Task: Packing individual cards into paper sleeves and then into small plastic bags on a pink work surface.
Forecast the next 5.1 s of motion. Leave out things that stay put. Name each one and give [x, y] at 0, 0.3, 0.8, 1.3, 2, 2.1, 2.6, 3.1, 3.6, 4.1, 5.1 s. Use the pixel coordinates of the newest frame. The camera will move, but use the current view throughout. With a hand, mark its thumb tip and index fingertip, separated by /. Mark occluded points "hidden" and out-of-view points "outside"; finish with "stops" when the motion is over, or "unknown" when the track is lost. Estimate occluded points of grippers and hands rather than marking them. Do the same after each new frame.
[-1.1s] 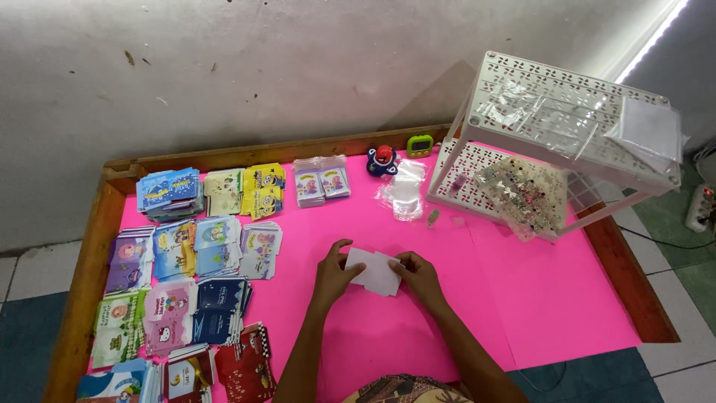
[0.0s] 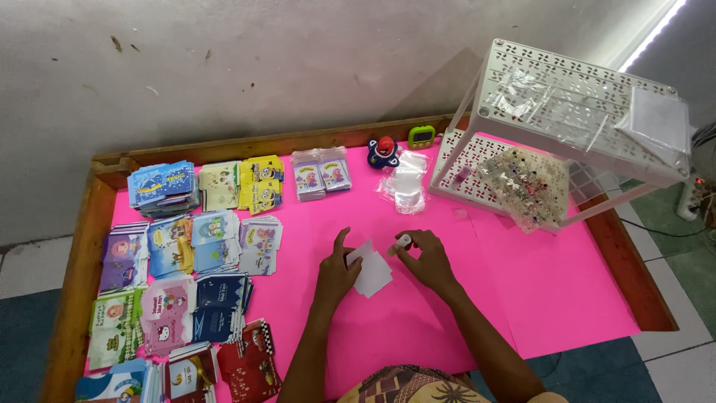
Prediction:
glue stick: [401, 243] [384, 247] [389, 275] [393, 272] [388, 255] [383, 250] [388, 275] [394, 254] [392, 265] [390, 271] [381, 280]
right hand: [396, 246]/[397, 238] [381, 251]/[381, 244] [385, 279]/[386, 273] [389, 276]/[390, 269] [384, 260]/[385, 253] [379, 255]/[379, 247] [384, 281]/[386, 274] [388, 259]/[389, 251] [389, 271]/[392, 264] [386, 278]/[387, 270] [382, 288]/[380, 281]

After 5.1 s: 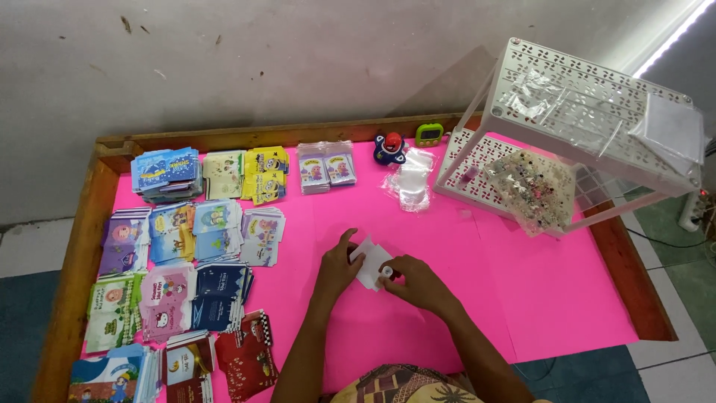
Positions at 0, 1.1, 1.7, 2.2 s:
glue stick: [386, 273] [384, 275] [390, 245] [384, 279]
right hand: [387, 281]/[384, 274] [385, 283]/[381, 275] [389, 251]/[388, 243] [383, 286]/[382, 275]

